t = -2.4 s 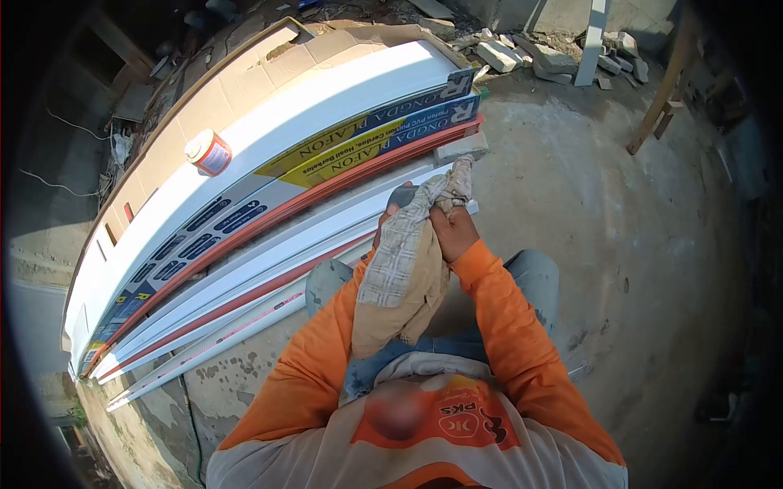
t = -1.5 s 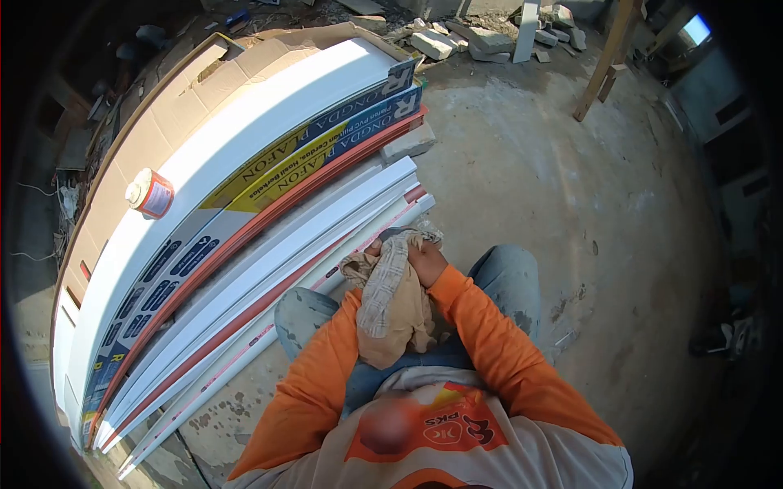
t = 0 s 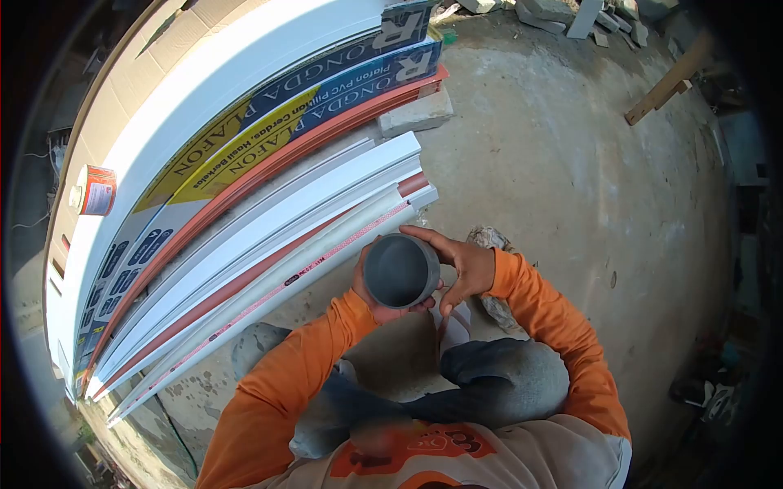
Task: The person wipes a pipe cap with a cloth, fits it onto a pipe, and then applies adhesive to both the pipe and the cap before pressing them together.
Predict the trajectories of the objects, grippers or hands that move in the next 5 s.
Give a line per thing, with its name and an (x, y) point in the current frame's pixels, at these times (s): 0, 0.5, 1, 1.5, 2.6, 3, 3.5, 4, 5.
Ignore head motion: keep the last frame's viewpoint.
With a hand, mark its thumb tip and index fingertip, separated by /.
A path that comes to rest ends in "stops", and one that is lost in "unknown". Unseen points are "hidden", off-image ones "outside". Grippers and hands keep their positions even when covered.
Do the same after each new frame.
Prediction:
gray PVC pipe cap: (400, 270) (463, 193) (422, 224) (417, 230) (416, 232) (451, 208) (454, 203) (422, 226) (410, 229)
white PVC pipe with pink stripe: (263, 300) (305, 266) (294, 302) (281, 310) (277, 318) (289, 307) (286, 309) (275, 314) (270, 318)
left hand: (373, 231)/(424, 243) (392, 221)/(381, 205) (404, 260)/(399, 244) (403, 259)/(398, 245) (388, 246)/(385, 240) (393, 250)/(388, 245) (393, 261)/(385, 242) (385, 247)/(379, 232) (285, 379)/(245, 356)
right hand: (443, 312)/(404, 229) (462, 203)/(455, 169) (421, 236)/(412, 197) (414, 214)/(409, 203) (413, 213)/(409, 206) (465, 185)/(446, 187) (476, 178)/(448, 180) (422, 214)/(420, 202) (408, 214)/(409, 205)

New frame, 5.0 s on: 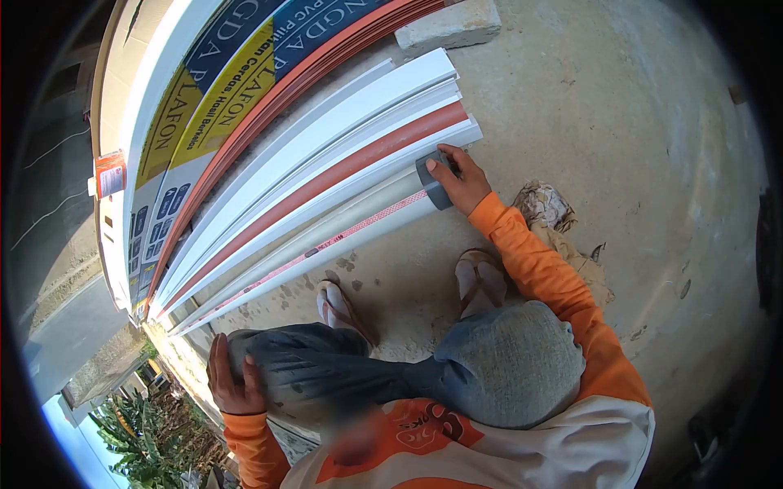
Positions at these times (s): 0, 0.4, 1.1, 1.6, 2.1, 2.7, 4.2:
gray PVC pipe cap: (436, 180) (440, 181) (530, 149) (80, 198) (208, 245) (176, 125) (126, 169)
left hand: (249, 356)/(216, 330) (280, 414)/(254, 401) (209, 272)/(194, 252) (108, 194)/(134, 130) (240, 332)/(194, 161) (184, 213)/(143, 105) (117, 211)/(128, 125)
right hand: (430, 161)/(439, 146) (436, 157)/(440, 144) (546, 118)/(539, 114) unknown

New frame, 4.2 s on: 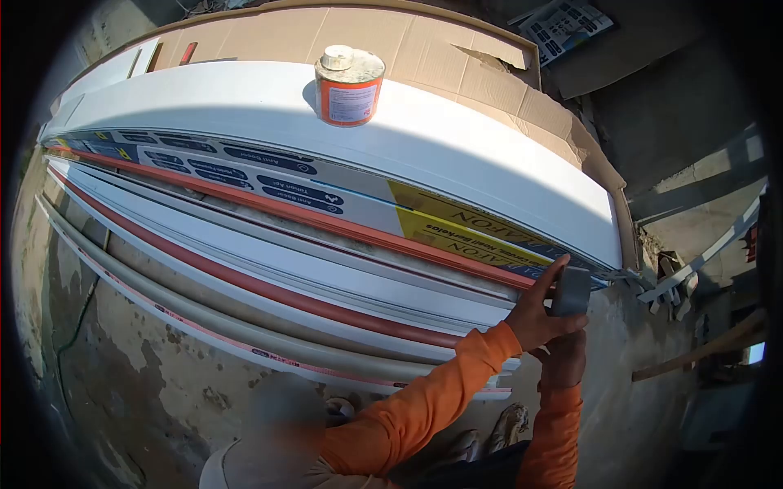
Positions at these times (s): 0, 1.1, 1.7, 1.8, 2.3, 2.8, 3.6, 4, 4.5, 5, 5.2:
gray PVC pipe cap: (571, 292) (316, 223) (597, 341) (595, 360) (547, 408) (557, 394) (567, 375) (561, 371) stops
adhesive can with orange label: (349, 90) (558, 221) (568, 385) (575, 385) (600, 389) (603, 404) stops
white lid with applicator brush: (336, 56) hidden (562, 375) (562, 372) (563, 375) (561, 374) (557, 374) (565, 374) (572, 380) (578, 381) (580, 382)
left hand: (583, 323)/(564, 251) (284, 237)/(305, 185) (609, 356)/(599, 308) (602, 357)/(595, 332) (554, 397)/(546, 393) (566, 384)/(557, 379) (577, 363)/(567, 359) (570, 358)/(563, 355) stops
right hand: (581, 317)/(555, 307) (615, 222)/(642, 173) (549, 385)/(572, 365) (550, 380)/(571, 364) (556, 373)/(568, 372) (552, 379)/(566, 368) (550, 381)/(563, 364) (559, 380)/(568, 370) (570, 381)/(578, 372) (577, 379)/(584, 373) (580, 380)/(586, 374)

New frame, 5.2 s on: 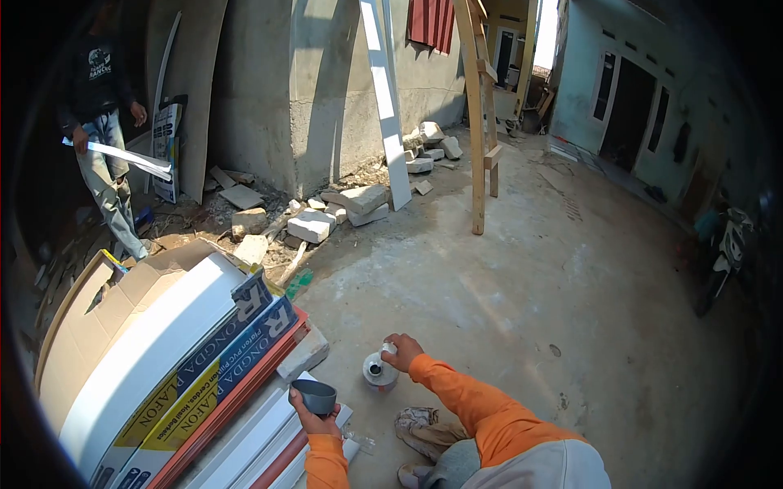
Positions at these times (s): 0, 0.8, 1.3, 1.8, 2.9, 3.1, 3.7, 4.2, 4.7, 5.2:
gray PVC pipe cap: (313, 396) (326, 399) (330, 401) (320, 395) (311, 394) (310, 394) (313, 396) (319, 397) (323, 401) (315, 400)
white lid with applicator brush: (389, 350) (398, 349) (403, 356) (356, 368) (347, 379) (346, 377) (342, 394) (351, 373) (359, 353) (372, 365)
left hand: (289, 388)/(305, 382) (295, 391)/(321, 388) (300, 389)/(323, 390) (295, 383)/(312, 376) (300, 390)/(298, 368) (300, 390)/(297, 370) (295, 387)/(301, 373) (294, 381)/(314, 382) (296, 385)/(322, 388) (282, 391)/(316, 385)
right hand: (383, 352)/(386, 338) (396, 339)/(398, 344) (404, 342)/(402, 352) (360, 368)/(352, 357) (356, 389)/(342, 374) (352, 390)/(340, 372) (348, 397)/(336, 381) (354, 385)/(344, 367) (361, 358)/(357, 344) (375, 371)/(369, 358)

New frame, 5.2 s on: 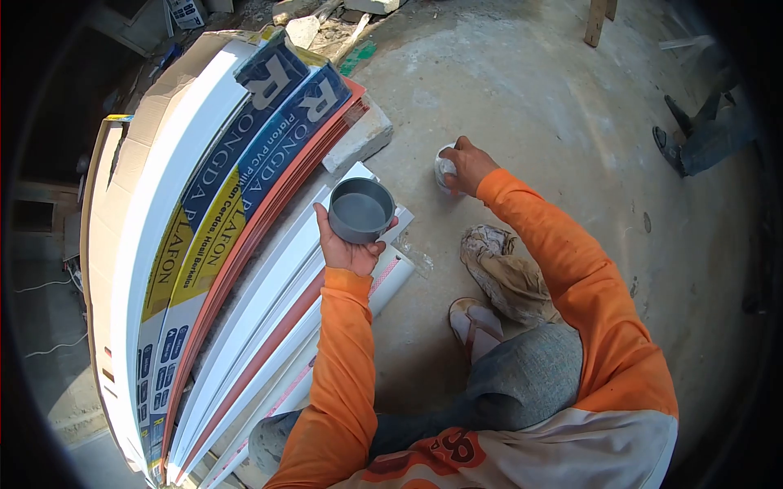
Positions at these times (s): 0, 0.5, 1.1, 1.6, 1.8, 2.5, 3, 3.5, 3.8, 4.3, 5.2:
gray PVC pipe cap: (361, 210) (366, 213) (372, 215) (374, 217) (377, 217) (371, 216) (377, 217) (369, 215) stops
white lid with applicator brush: (448, 163) (459, 144) (402, 213) (409, 207) (408, 184) (405, 211) (439, 137) (443, 164) (448, 162) (459, 151) (398, 202)
left hand: (315, 201)/(364, 188) (329, 198)/(364, 192) (333, 194)/(372, 194) (336, 194)/(379, 197) (346, 200)/(378, 193) (351, 202)/(378, 201) (350, 206)/(383, 204) (327, 206)/(377, 188) (322, 203)/(376, 192) (327, 204)/(378, 200) (345, 201)/(375, 202)
right hand: (451, 172)/(446, 151) (459, 142)/(448, 131) (408, 223)/(390, 197) (416, 218)/(396, 195) (415, 204)/(399, 175) (410, 223)/(393, 198) (439, 155)/(436, 128) (446, 173)/(437, 155) (453, 171)/(449, 151) (452, 157)/(453, 134) (404, 222)/(385, 194)

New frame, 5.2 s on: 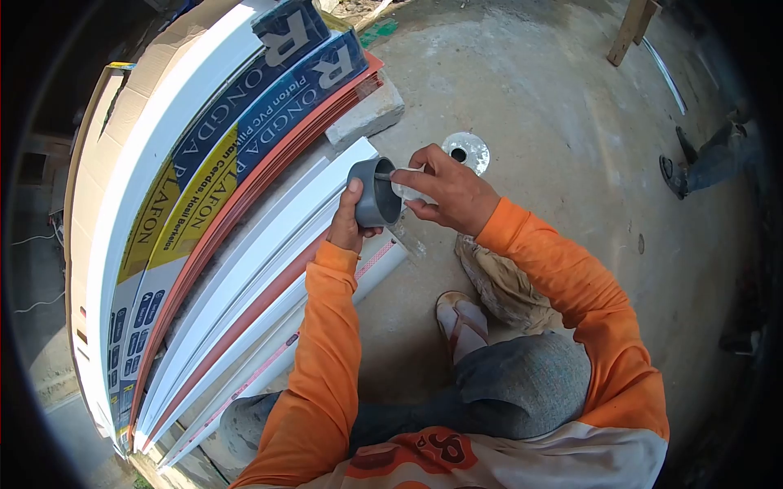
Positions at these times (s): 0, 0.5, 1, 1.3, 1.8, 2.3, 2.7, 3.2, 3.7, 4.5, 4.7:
white lid with applicator brush: (409, 183) (407, 194) (417, 173) (411, 193) (417, 192) (484, 131) (454, 151) (416, 165) (407, 196) (461, 133) (480, 132)
left hand: (351, 175)/(380, 180) (349, 177)/(378, 174) (363, 188)/(369, 157) (348, 177)/(363, 155) (360, 185)/(386, 175) (332, 182)/(373, 177) (330, 179)/(381, 175) (346, 175)/(394, 188) (352, 169)/(384, 177) (364, 198)/(364, 159) (358, 189)/(359, 157)
right hand: (411, 205)/(396, 172) (409, 208)/(399, 174) (414, 195)/(410, 161) (411, 209)/(403, 184) (415, 205)/(405, 171) (476, 135)/(476, 112) (455, 159)/(453, 133) (425, 177)/(408, 142) (411, 203)/(395, 170) (454, 150)/(455, 125) (472, 142)/(472, 116)

